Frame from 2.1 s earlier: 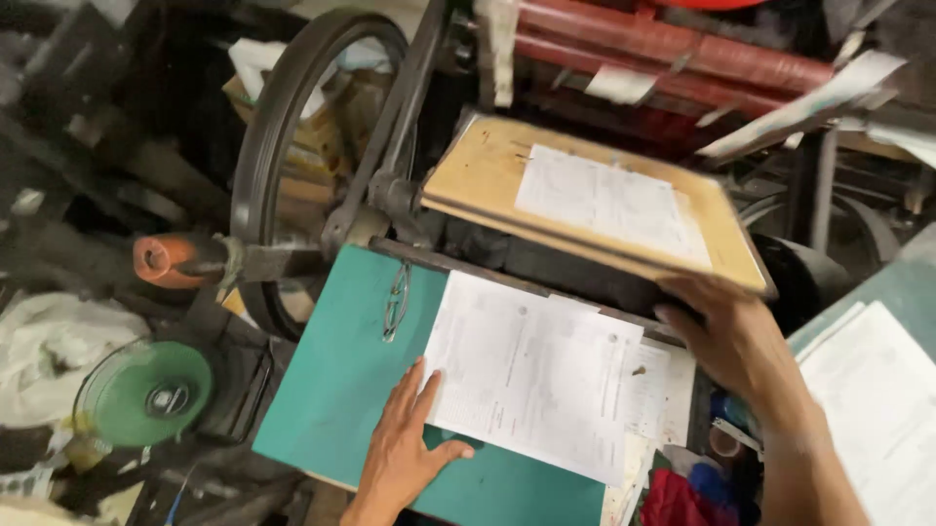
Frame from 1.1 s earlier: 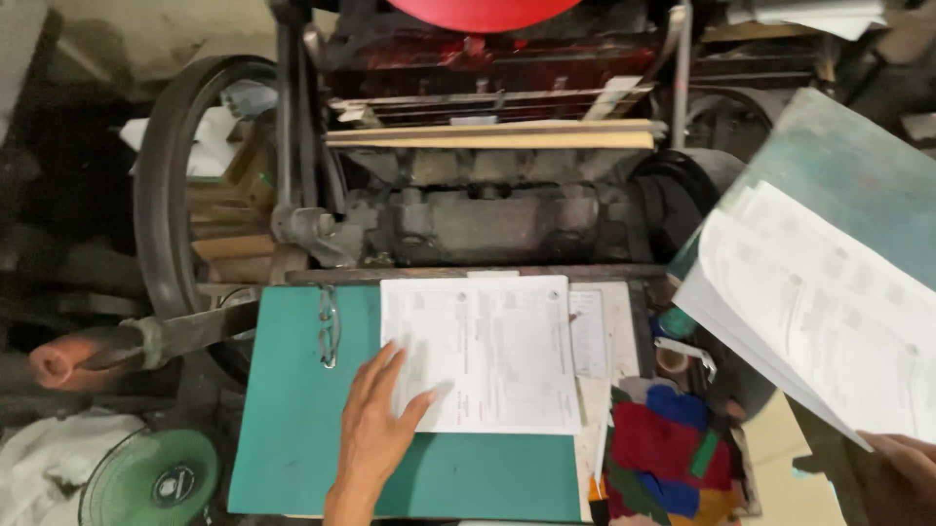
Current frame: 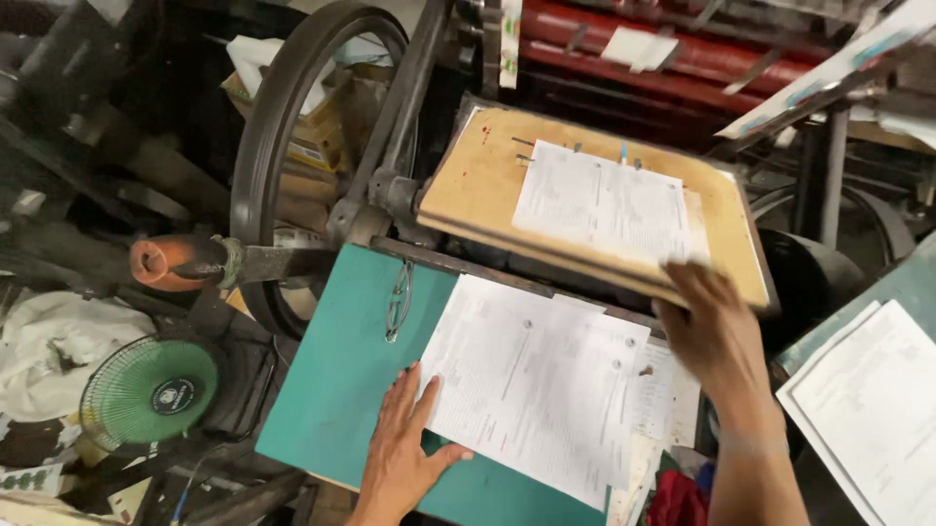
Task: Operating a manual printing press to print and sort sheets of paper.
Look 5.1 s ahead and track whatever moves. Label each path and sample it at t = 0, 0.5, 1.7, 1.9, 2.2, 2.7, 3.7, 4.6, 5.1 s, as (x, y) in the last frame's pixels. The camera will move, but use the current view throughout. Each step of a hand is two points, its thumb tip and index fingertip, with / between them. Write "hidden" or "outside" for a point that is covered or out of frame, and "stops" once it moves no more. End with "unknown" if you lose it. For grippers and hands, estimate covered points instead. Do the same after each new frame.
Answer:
white printed form sheet: (603, 207) hidden (560, 282) (533, 345) (538, 373) (538, 373) (538, 373) hidden hidden
white printed form sheet: (875, 409) (928, 453) (605, 225) (593, 187) (602, 191) (589, 202) (565, 220) (544, 377) (544, 377)
white printed form sheet: hidden hidden (866, 395) (866, 395) (866, 395) (922, 441) (651, 235) hidden hidden
white printed form sheet: hidden hidden hidden hidden hidden hidden (903, 425) (903, 425) (892, 450)
left hand: (461, 447)/(439, 375) (471, 443)/(442, 374) (495, 280)/(505, 267) (443, 379)/(454, 362) (464, 444)/(434, 384) (465, 438)/(441, 380) (544, 272)/(543, 239) (479, 445)/(455, 385) (476, 435)/(444, 360)
right hand: (670, 301)/(671, 264) outside (698, 265)/(678, 254) (662, 233)/(647, 223) (665, 304)/(671, 270) outside (714, 300)/(698, 295) (860, 511)/outside outside

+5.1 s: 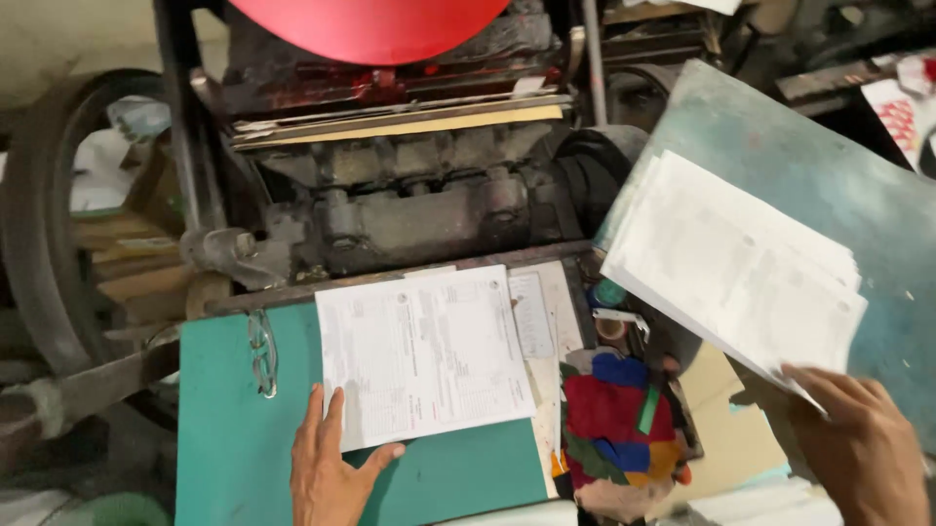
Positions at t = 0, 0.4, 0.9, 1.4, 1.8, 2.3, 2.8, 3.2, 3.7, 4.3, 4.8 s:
white printed form sheet: hidden (395, 161) (408, 267) (422, 350) (422, 350) (422, 350) (422, 350) hidden hidden hidden hidden
white printed form sheet: (734, 278) (645, 240) (438, 170) (413, 141) (413, 168) (412, 197) (412, 222) (408, 348) (425, 352) stops
white printed form sheet: hidden hidden (704, 237) (704, 237) (723, 261) (721, 274) (466, 183) (431, 177) hidden hidden (409, 156)
white printed form sheet: hidden hidden hidden hidden hidden hidden (737, 244) (737, 244) (737, 244) (747, 278) (497, 206)
left hand: (394, 445)/(332, 391) (417, 277)/(387, 237) (350, 331)/(352, 312) (395, 440)/(327, 387) (392, 443)/(338, 392) (390, 365)/(356, 335) (384, 261)/(379, 243) (349, 427)/(347, 406) (404, 452)/(358, 394) (395, 420)/(346, 368) (405, 250)/(376, 211)
right hand: (782, 401)/(792, 376) (695, 329)/(683, 306) (510, 181)/(499, 181) (561, 258)/(557, 232) (773, 369)/(782, 365) (754, 378)/(758, 363) (531, 211)/(518, 214) (480, 186)/(465, 174) (731, 349)/(776, 319) (771, 390)/(771, 374) (551, 234)/(537, 235)

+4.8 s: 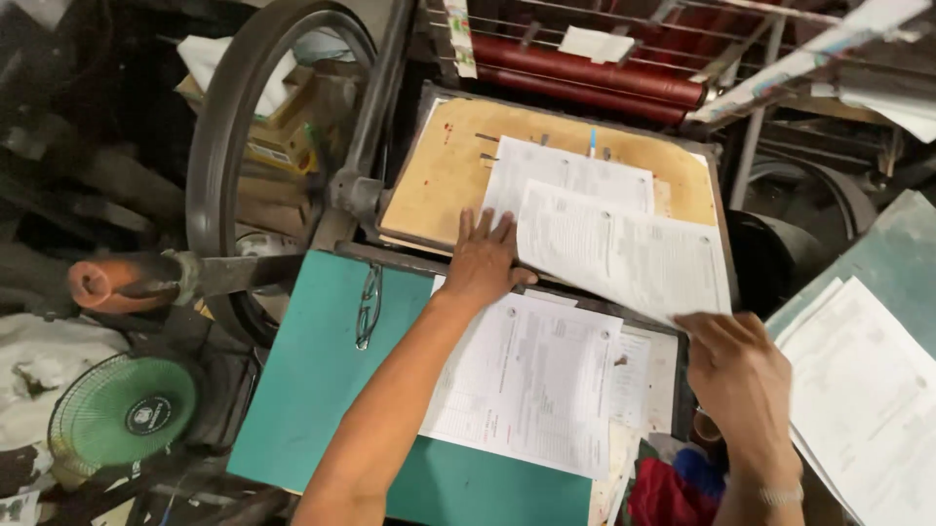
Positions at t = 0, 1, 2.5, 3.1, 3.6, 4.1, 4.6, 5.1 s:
white printed form sheet: (563, 178) (516, 392) hidden hidden hidden hidden hidden hidden
white printed form sheet: (622, 256) hidden (519, 366) (525, 396) (525, 396) (525, 396) hidden hidden
white printed form sheet: (866, 394) (866, 394) (577, 187) hidden hidden (572, 209) (520, 356) (515, 377)
white printed form sheet: hidden hidden (859, 403) (859, 403) (872, 458) (706, 310) (576, 194) (575, 194)
white printed form sheet: hidden hidden hidden hidden hidden hidden (845, 349) (870, 373)
left hand: (524, 271)/(511, 222) (454, 464)/(427, 398) (411, 410)/(429, 390) (452, 468)/(424, 401) (458, 459)/(424, 381) (552, 292)/(533, 233) (418, 399)/(433, 376) (456, 477)/(427, 412)
right hand: (703, 329)/(685, 323) outside (650, 237)/(632, 226) outside outside unknown

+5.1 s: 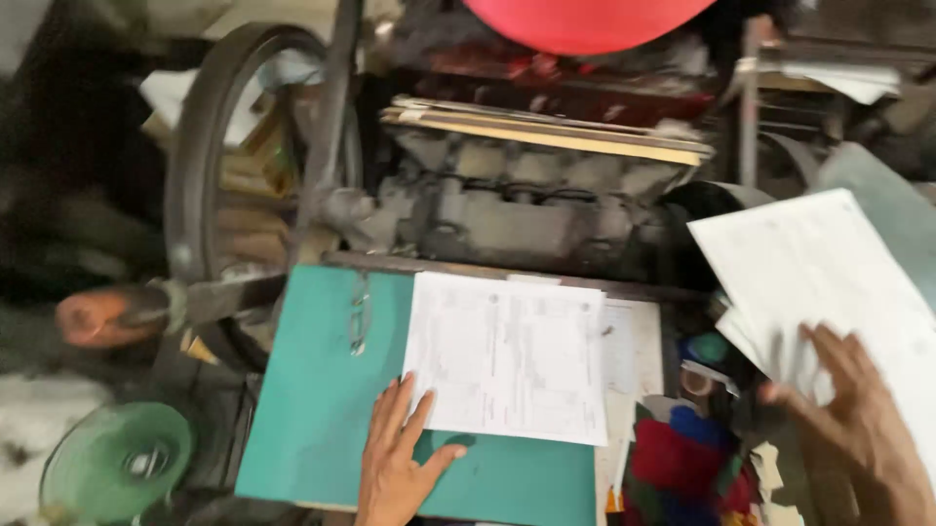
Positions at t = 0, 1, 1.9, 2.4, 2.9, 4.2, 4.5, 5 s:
white printed form sheet: (541, 177) (536, 173) (513, 346) (513, 346) (513, 346) hidden hidden hidden
white printed form sheet: (819, 292) (699, 287) hidden hidden (533, 362) stops
white printed form sheet: hidden (813, 276) (813, 276) (813, 276) (734, 311) hidden hidden (551, 191)
white printed form sheet: hidden hidden hidden hidden (815, 268) (815, 268) (868, 361) (730, 286)
left hand: (463, 444)/(427, 387) (548, 245)/(529, 190) (462, 414)/(420, 357) (466, 429)/(430, 349) (516, 283)/(499, 237) (463, 442)/(433, 375) (465, 432)/(430, 367) (536, 270)/(517, 222)
right hand: (772, 384)/(813, 332) (774, 377)/(758, 353) (707, 335)/(724, 295) unknown

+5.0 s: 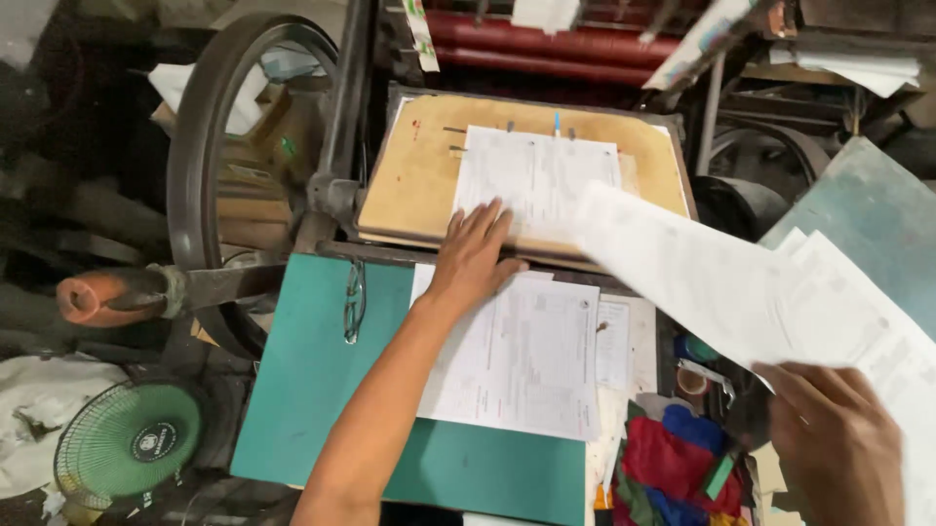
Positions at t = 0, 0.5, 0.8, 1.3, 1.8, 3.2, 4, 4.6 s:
white printed form sheet: (535, 183) (459, 291) (467, 337) (485, 352) (485, 352) hidden hidden hidden
white printed form sheet: (717, 285) (507, 165) (492, 347) stops
white printed form sheet: (885, 329) (885, 329) (885, 329) (885, 329) (817, 396) (535, 153) (521, 152) (512, 151)
white printed form sheet: hidden hidden hidden hidden hidden (813, 341) (827, 364) (609, 222)
left hand: (518, 265)/(499, 216) (373, 357)/(387, 335) (415, 425)/(382, 373) (432, 436)/(402, 365) (437, 377)/(409, 329) (434, 432)/(401, 371) (441, 413)/(402, 347) (510, 234)/(485, 180)
right hand: (774, 399)/(761, 373) (596, 194)/(579, 190) (578, 192)/(564, 167) (811, 462)/(845, 453) (844, 520)/(847, 491) (719, 385)/(756, 359) (831, 499)/(847, 484) (691, 296)/(671, 289)

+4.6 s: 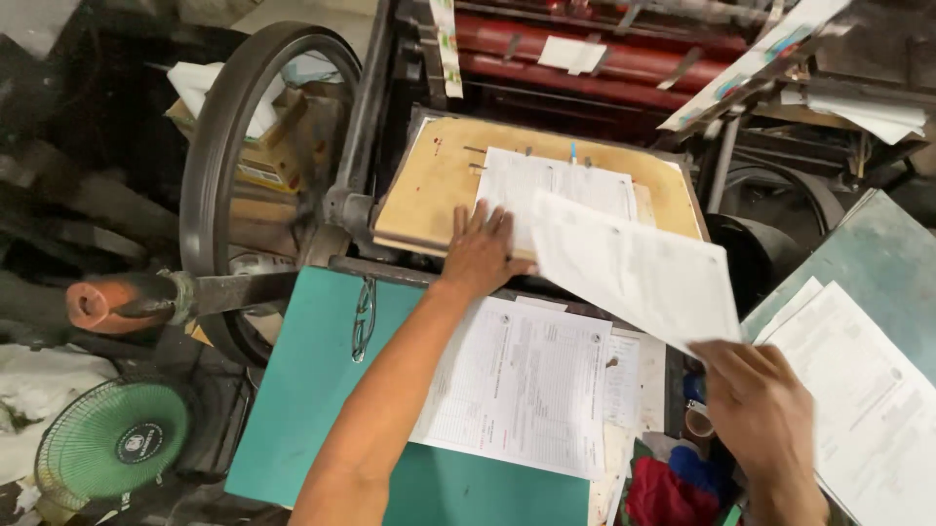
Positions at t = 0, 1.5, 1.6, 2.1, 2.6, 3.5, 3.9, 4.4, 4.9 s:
white printed form sheet: (541, 187) (510, 397) (510, 397) (510, 397) (510, 397) hidden hidden hidden hidden
white printed form sheet: (636, 270) hidden hidden hidden (529, 207) (516, 393) stops
white printed form sheet: (860, 402) (860, 402) (856, 435) (849, 451) (619, 267) (580, 189) (573, 194) (565, 200) (556, 205)
white printed form sheet: hidden hidden hidden hidden (853, 408) (853, 408) (884, 433) (841, 449) (660, 309)
left hand: (531, 270)/(511, 213) (442, 465)/(410, 386) (446, 464)/(411, 385) (451, 401)/(428, 354) (510, 289)/(496, 246) (454, 468)/(423, 390) (439, 456)/(411, 382) (445, 433)/(416, 376) (547, 281)/(524, 222)
right hand: (718, 357)/(697, 347) outside outside outside (689, 347)/(671, 334) (767, 453)/(805, 431) outside outside (742, 406)/(726, 390)

